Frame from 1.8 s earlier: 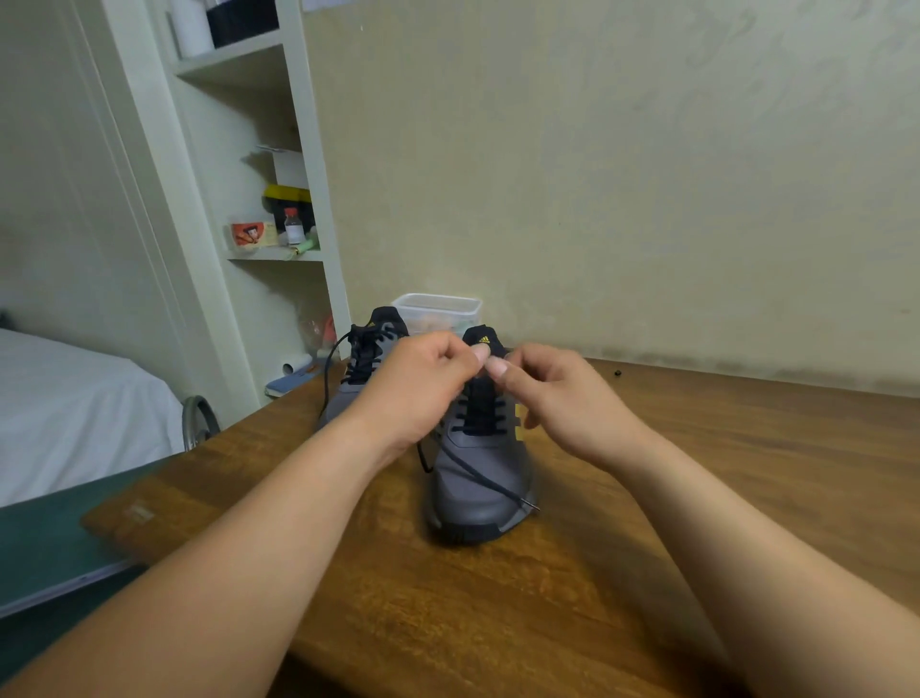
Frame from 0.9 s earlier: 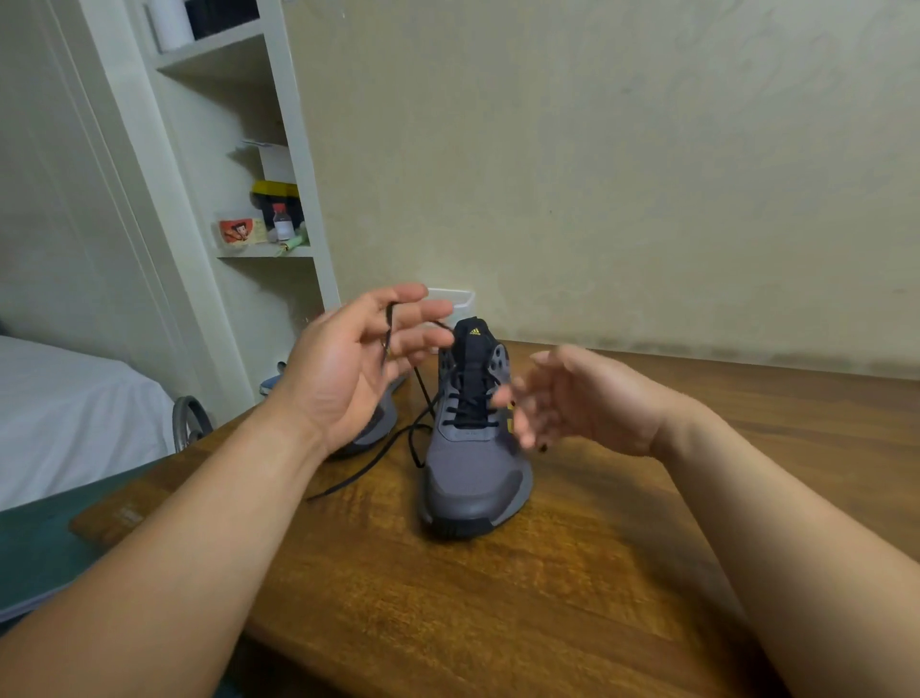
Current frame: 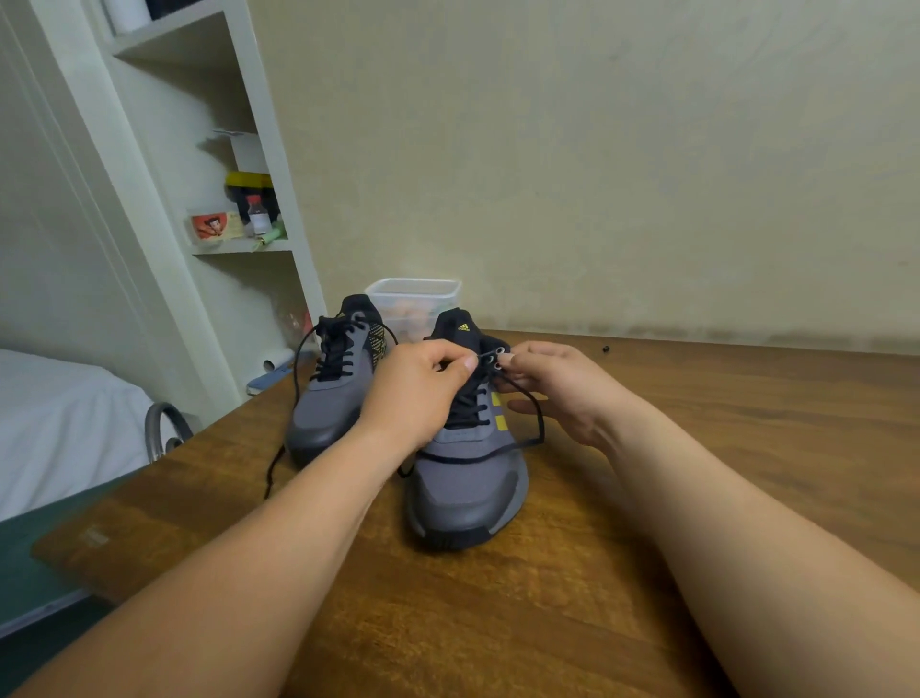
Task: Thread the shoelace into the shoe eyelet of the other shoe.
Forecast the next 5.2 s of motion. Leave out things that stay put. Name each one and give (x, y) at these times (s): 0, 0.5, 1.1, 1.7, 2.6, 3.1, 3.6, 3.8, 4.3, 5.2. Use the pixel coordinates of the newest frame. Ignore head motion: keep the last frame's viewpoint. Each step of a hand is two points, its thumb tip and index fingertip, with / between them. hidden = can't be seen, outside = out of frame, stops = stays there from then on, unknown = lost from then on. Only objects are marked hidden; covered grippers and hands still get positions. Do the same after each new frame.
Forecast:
black shoelace: (482, 420) (480, 416) (496, 410) (485, 394) (478, 394) (485, 386) (458, 395) (421, 393) (448, 396) (470, 382)
left hand: (468, 355)/(476, 357) (481, 352)/(487, 360) (492, 346)/(491, 358) (436, 349)/(445, 332) (447, 412)/(446, 381) (445, 409)/(440, 376) (409, 398)/(404, 381) (405, 374)/(401, 362) (421, 357)/(413, 392) (395, 353)/(405, 394)
right hand: (498, 359)/(498, 368) (501, 361)/(500, 370) (500, 359)/(495, 368) (558, 346)/(557, 344) (501, 371)/(510, 386) (541, 369)/(536, 388) (489, 345)/(488, 334) (424, 402)/(393, 367) (439, 334)/(439, 349) (493, 332)/(523, 358)

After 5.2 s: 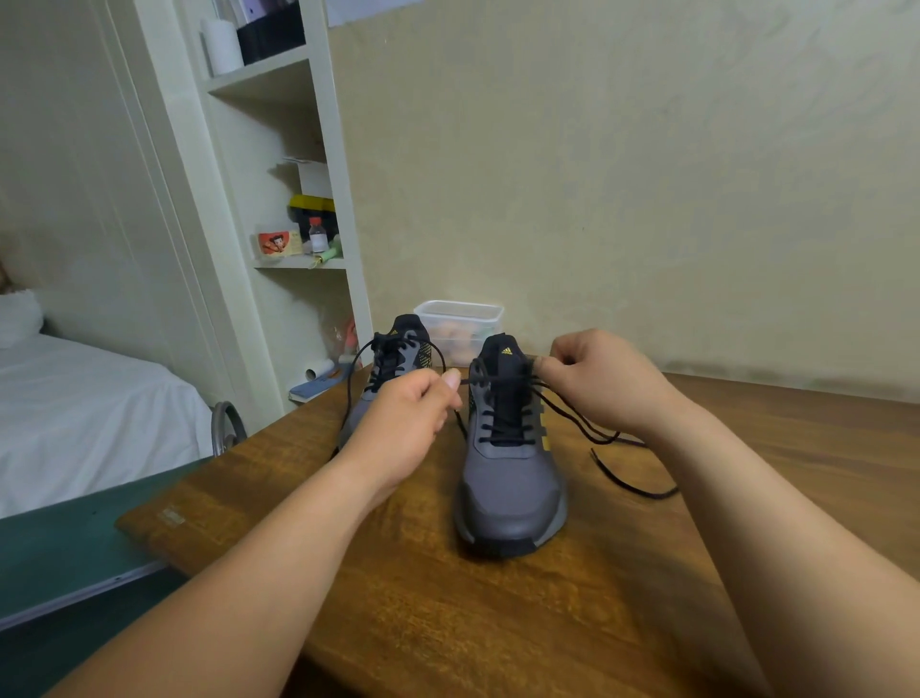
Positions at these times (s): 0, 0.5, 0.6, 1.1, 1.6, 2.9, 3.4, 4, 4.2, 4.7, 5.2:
black shoelace: (517, 403) (512, 413) (508, 421) (520, 415) (512, 421) (510, 427) (510, 411) (505, 410) (503, 408) (500, 403) (564, 448)
left hand: (452, 371)/(458, 410) (470, 375)/(475, 411) (474, 373)/(479, 410) (499, 366)/(474, 384) (461, 389)/(472, 388) (467, 380)/(476, 399) (426, 379)/(434, 373) (422, 361)/(430, 375) (423, 368)/(423, 374) (423, 402)/(410, 432) (530, 393)/(519, 410)
right hand: (542, 358)/(569, 384) (511, 372)/(490, 373) (502, 380)/(488, 382) (518, 352)/(516, 358) (497, 373)/(497, 377) (485, 378)/(489, 387) (523, 336)/(510, 339) (541, 373)/(546, 392) (545, 381)/(542, 396) (558, 402)/(557, 425) (582, 401)/(549, 371)

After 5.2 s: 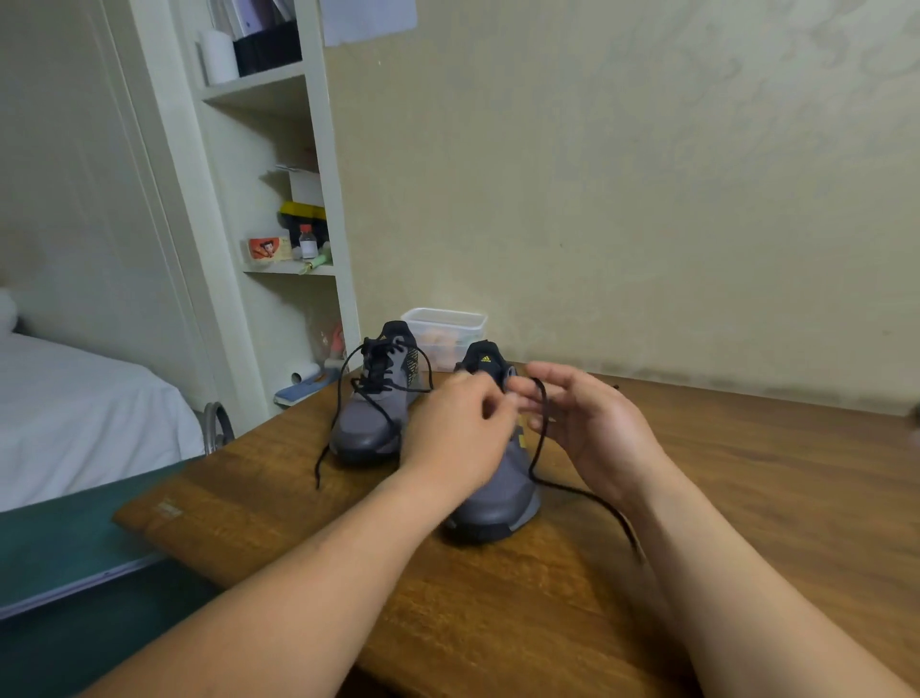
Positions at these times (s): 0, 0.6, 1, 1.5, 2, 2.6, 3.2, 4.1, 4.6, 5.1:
gray sneaker with yellow stripes: (502, 468) (492, 455) (490, 452) (488, 451) (488, 451) (480, 448) (478, 444) (463, 433) (465, 430) (460, 422)
black shoelace: (538, 443) (523, 394) (504, 412) (487, 403) (484, 398) (481, 414) (485, 417) (474, 403) stops
left hand: (508, 394)/(499, 409) (509, 377)/(517, 397) (518, 381)/(501, 407) (470, 316)/(468, 345) (457, 295)/(462, 331) (439, 381)/(450, 383) (439, 381)/(451, 385) (380, 334)/(382, 335) (401, 374)/(374, 380) (447, 396)/(425, 412)
right hand: (555, 401)/(525, 374) (572, 405)/(567, 403) (550, 404)/(541, 414) (534, 369)/(542, 342) (485, 326)/(480, 336) (465, 361)/(464, 370) (473, 368)/(472, 376) (493, 351)/(494, 352) (496, 347)/(495, 347) (498, 349)/(495, 355)

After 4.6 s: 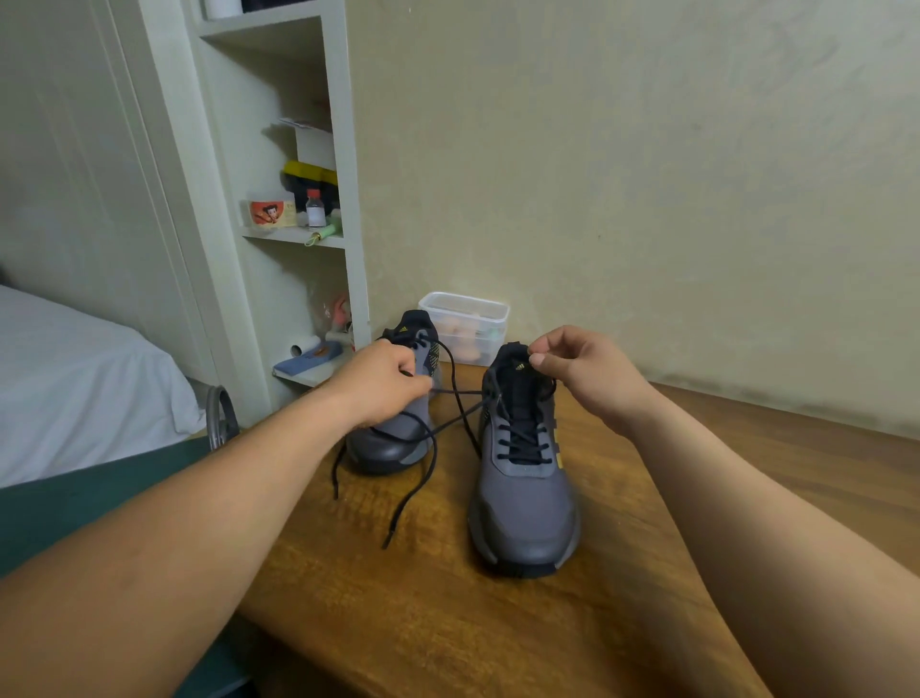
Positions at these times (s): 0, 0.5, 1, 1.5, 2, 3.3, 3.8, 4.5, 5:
gray sneaker with yellow stripes: (520, 469) (528, 474) (557, 495) (557, 495) (557, 495) (540, 467) (543, 466) (541, 468) (536, 469)
black shoelace: (506, 417) (514, 424) (506, 408) (515, 432) (524, 427) (520, 426) (524, 434) stops
left hand: (430, 379)/(402, 386) (481, 409)/(456, 424) (489, 363)/(505, 357) (475, 354)/(459, 378) (498, 364)/(486, 389) (523, 367)/(514, 380) (539, 376)/(532, 388) (540, 380)/(532, 390) (544, 393)/(535, 405)
right hand: (536, 356)/(534, 356) (541, 361)/(536, 367) (480, 425)/(463, 436) (530, 396)/(527, 410) (520, 386)/(515, 403) (549, 373)/(551, 392) (565, 386)/(551, 395) stops

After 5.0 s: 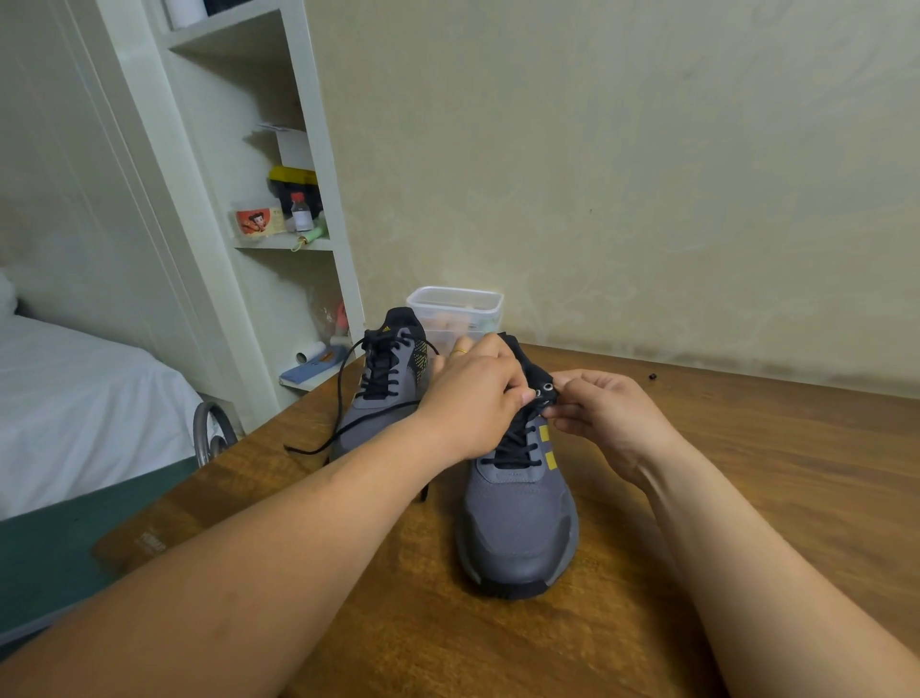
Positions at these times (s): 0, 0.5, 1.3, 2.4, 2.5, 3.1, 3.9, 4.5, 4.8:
black shoelace: (513, 439) (512, 441) (513, 435) (528, 404) (529, 403) (520, 411) (532, 419) (517, 426) (514, 428)
left hand: (531, 386)/(522, 400) (522, 377)/(511, 394) (525, 373)/(522, 387) (490, 384)/(497, 367) (481, 373)/(488, 346) (445, 386)/(459, 388) (514, 375)/(494, 361) (487, 369)/(473, 388) (477, 376)/(484, 387)
right hand: (557, 382)/(540, 386) (557, 382)/(539, 387) (552, 390)/(546, 394) (694, 368)/(691, 374) (703, 339)/(692, 356) (745, 280)/(732, 273) (709, 322)/(686, 318) (552, 336)/(548, 341) (516, 357)/(515, 367)

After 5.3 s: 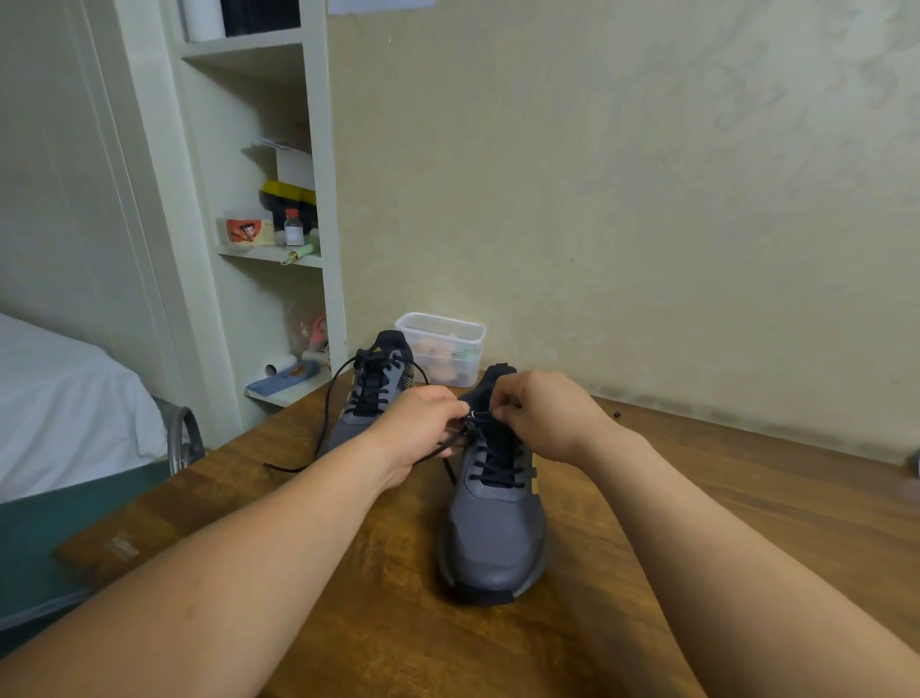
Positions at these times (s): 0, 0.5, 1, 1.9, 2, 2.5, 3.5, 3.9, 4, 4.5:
gray sneaker with yellow stripes: (493, 494) (494, 493) (495, 493) (499, 492) (499, 493) (503, 498) (548, 499) (546, 511) (557, 553) (557, 553)
black shoelace: (496, 453) (497, 453) (497, 454) (497, 440) (497, 440) (497, 439) (520, 434) (523, 440) (522, 443) (465, 450)
left hand: (465, 403)/(469, 416) (467, 402)/(465, 409) (475, 399)/(468, 409) (424, 365)/(434, 365) (451, 375)/(447, 379) (451, 389)/(441, 400) (462, 415)/(456, 413) (483, 445)/(478, 463) (478, 442)/(479, 442) (464, 412)/(493, 395)
right hand: (503, 408)/(497, 414) (494, 403)/(492, 409) (491, 399)/(489, 409) (524, 386)/(522, 373) (521, 386)/(516, 374) (539, 380)/(522, 368) (548, 394)/(534, 393) (579, 404)/(567, 415) (571, 404)/(572, 410) (481, 435)/(487, 452)

